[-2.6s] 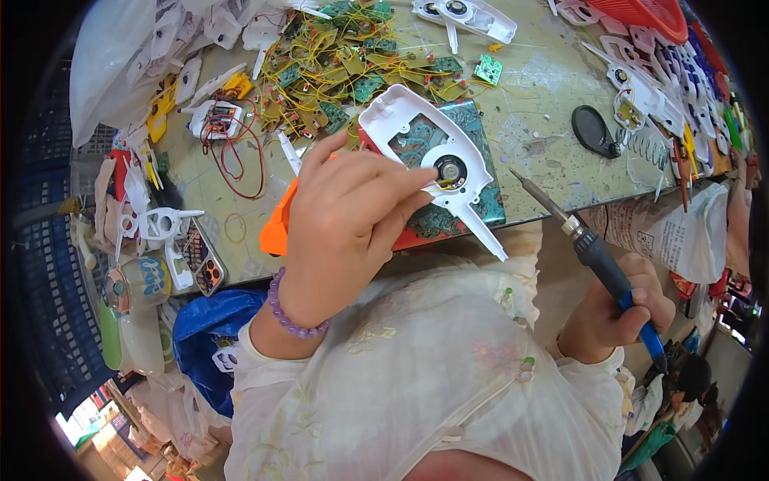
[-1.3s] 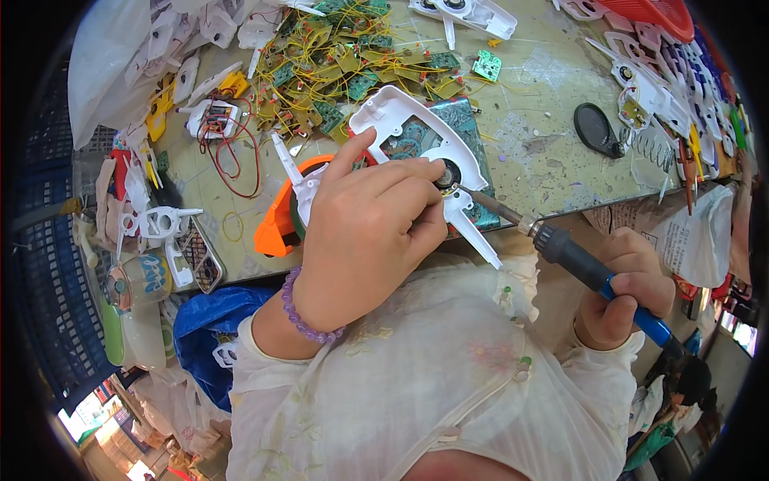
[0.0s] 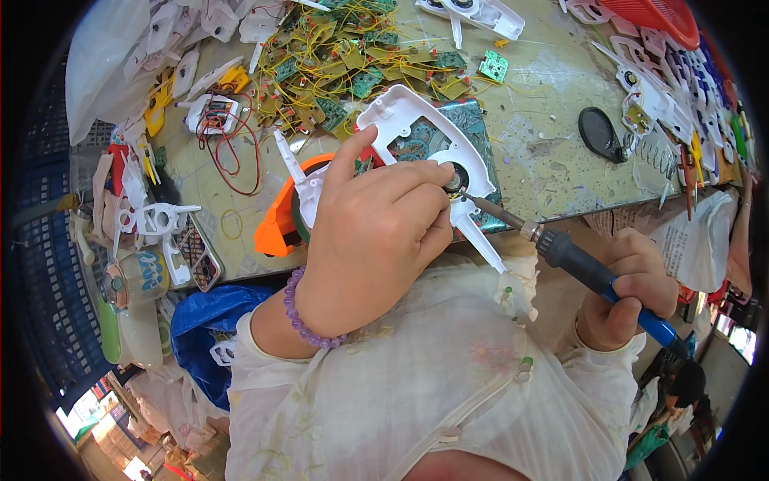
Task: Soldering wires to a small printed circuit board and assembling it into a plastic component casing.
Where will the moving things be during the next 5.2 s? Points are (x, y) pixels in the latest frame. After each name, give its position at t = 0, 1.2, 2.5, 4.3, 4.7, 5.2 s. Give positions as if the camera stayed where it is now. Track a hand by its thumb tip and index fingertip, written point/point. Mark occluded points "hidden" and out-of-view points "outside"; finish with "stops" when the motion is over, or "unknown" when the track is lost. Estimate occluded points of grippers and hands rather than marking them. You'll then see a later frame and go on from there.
blue-handled soldering iron: (577, 262) (722, 265) hidden (670, 173) stops
white front casing with speaker: (435, 154) (432, 156) (307, 275) (232, 329) (230, 347) hidden
white back casing with red wires: (309, 192) (309, 192) (331, 251) hidden hidden hidden
left hand: (436, 208)/(432, 206) (429, 207)/(428, 203) (316, 199)/(313, 170) (202, 330)/(208, 328) (200, 330)/(202, 341) (194, 147)/(193, 132)
right hand: (621, 315)/(622, 282) (731, 283)/(730, 283) (216, 202)/(185, 142) unknown

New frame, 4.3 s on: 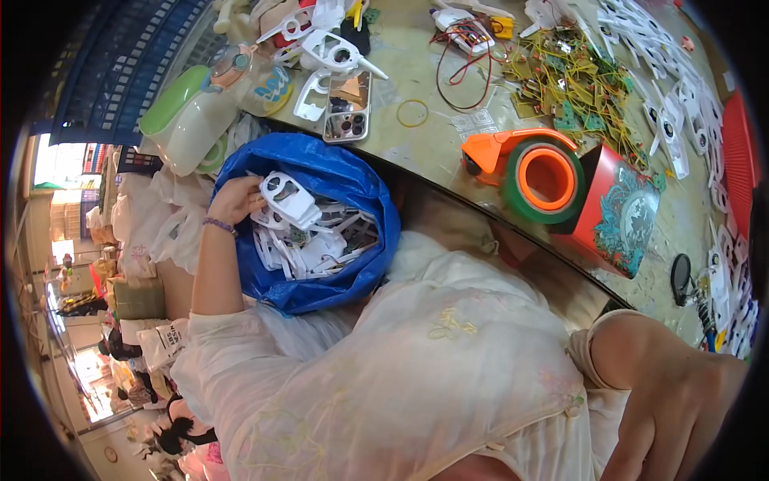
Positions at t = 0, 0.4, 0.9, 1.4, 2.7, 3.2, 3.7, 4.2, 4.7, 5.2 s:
green circuit board with yellow wires: hidden hidden hidden hidden hidden hidden (592, 56) (647, 163) (600, 208) (605, 202)
left hand: (260, 178)/(266, 181) (270, 173)/(258, 185) (428, 35)/(432, 26) (464, 5)/(473, 3) (558, 164)/(571, 160) (537, 68)/(536, 60) (581, 37)/(579, 39) (607, 187)/(619, 184) (581, 148)/(596, 149) (546, 202)/(545, 185)

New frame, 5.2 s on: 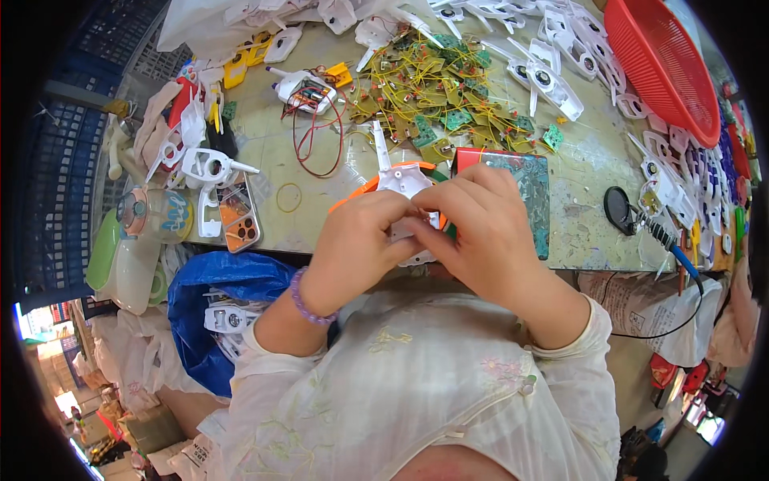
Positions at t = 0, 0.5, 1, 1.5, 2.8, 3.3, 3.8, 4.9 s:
blue-handled soldering iron: (668, 243) (668, 243) (668, 243) (668, 243) (696, 318) (538, 304) (537, 304) (536, 318)
left hand: (422, 235)/(416, 219) (450, 226)/(447, 209) (443, 232)/(446, 221) (447, 223)/(451, 213) (455, 236)/(462, 224) stops
right hand: (425, 225)/(428, 211) (473, 225)/(474, 211) (490, 233)/(494, 215) (473, 281)/(477, 268) (701, 348)/(705, 361) (561, 391)/(573, 354) (548, 393)/(568, 354) (533, 402)/(556, 373)

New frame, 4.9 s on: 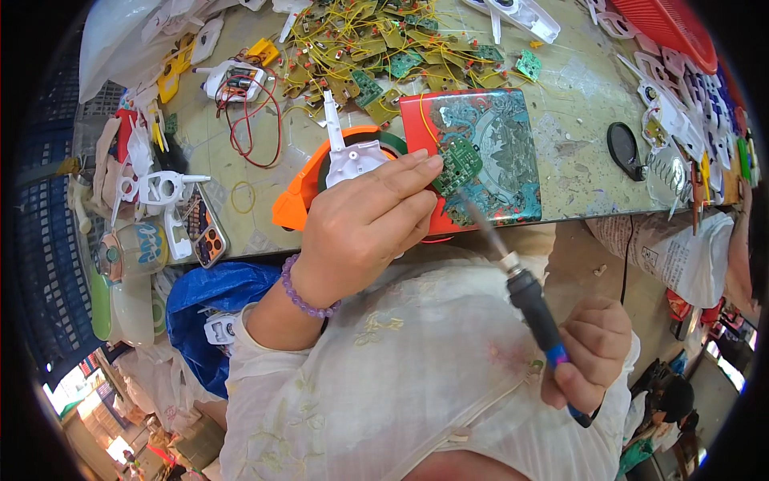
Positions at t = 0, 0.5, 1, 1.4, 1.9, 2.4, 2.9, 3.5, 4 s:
blue-handled soldering iron: (531, 307) (498, 85) (465, 89) (465, 90) (478, 89) (586, 252) (571, 246) (561, 252) (604, 252)
green circuit board with yellow wires: (455, 166) (453, 164) (439, 162) (437, 162) (450, 166) (445, 164) (445, 166) (445, 166) (455, 166)
left hand: (423, 207)/(426, 193) (420, 208)/(422, 195) (399, 228)/(411, 216) (420, 197)/(423, 186) (422, 197)/(421, 190) (421, 204)/(422, 196) (419, 204)/(422, 198) (416, 201)/(423, 195) (423, 201)/(423, 195)
right hand: (536, 399)/(561, 368) (488, 174)/(493, 152) (473, 170)/(464, 150) (469, 173)/(463, 150) (475, 175)/(457, 133) (644, 307)/(630, 269) (624, 291)/(608, 260) (605, 309)/(599, 276) (639, 306)/(630, 273)

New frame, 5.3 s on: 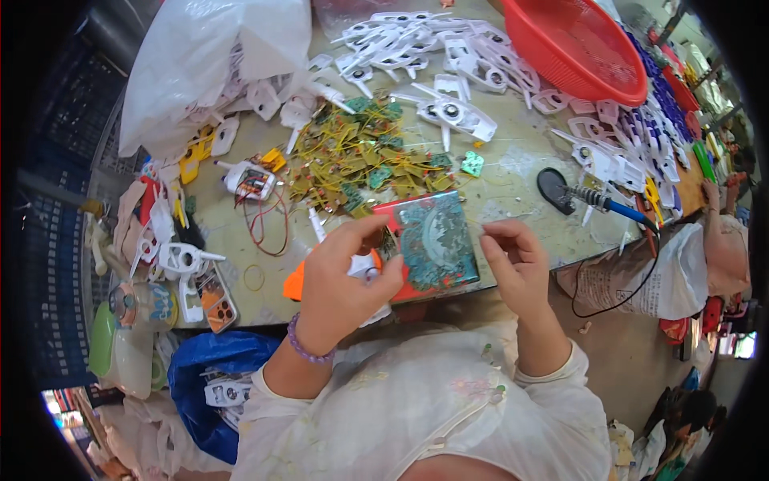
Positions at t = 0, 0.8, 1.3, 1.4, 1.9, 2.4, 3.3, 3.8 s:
blue-handled soldering iron: (607, 203) (607, 203) (607, 203) (607, 203) (607, 203) (607, 203) (607, 203) (639, 219)
white back casing with red wires: (363, 272) (354, 278) (355, 291) (358, 284) (342, 249) stops
green circuit board with yellow wires: (387, 242) (321, 270) hidden hidden hidden hidden hidden hidden
white front casing with speaker: (460, 118) (460, 118) (460, 118) (460, 118) (453, 110) (412, 242) stops
left hand: (392, 261)/(385, 223) (317, 287)/(309, 245) (336, 268)/(339, 235) (339, 262)/(343, 243) (327, 255)/(326, 241) (388, 279)/(389, 273) (409, 271)/(409, 268) (405, 275)/(407, 271)
right hand: (483, 242)/(486, 228) (367, 253)/(351, 231) (357, 286)/(324, 269) (364, 261)/(334, 244) (468, 94)/(462, 90) (413, 230)/(381, 224) (629, 218)/(639, 215) (666, 217)/(663, 219)

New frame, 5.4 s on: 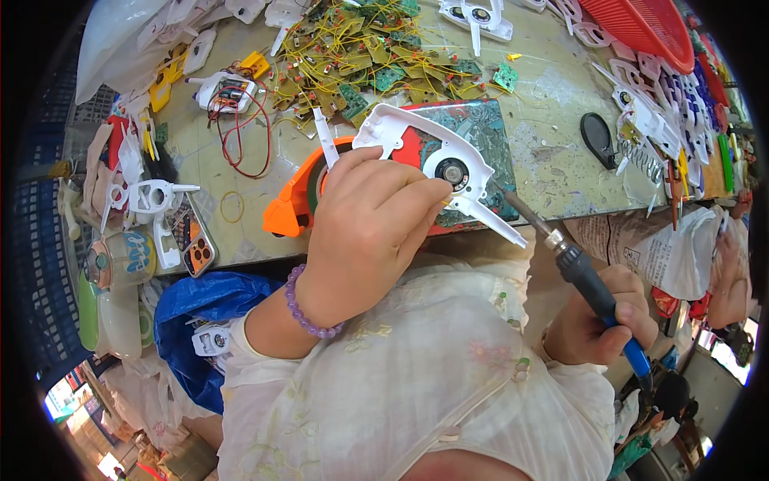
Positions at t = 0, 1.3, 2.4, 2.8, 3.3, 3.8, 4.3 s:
blue-handled soldering iron: (585, 279) (587, 268) (561, 262) (557, 260) (550, 267) (583, 193) (534, 203)
right hand: (615, 347)/(621, 310) (609, 335)/(611, 301) (570, 323)/(590, 301) (564, 321)/(584, 298) (559, 331)/(575, 308) (573, 273)/(598, 239) (527, 273)/(552, 240)

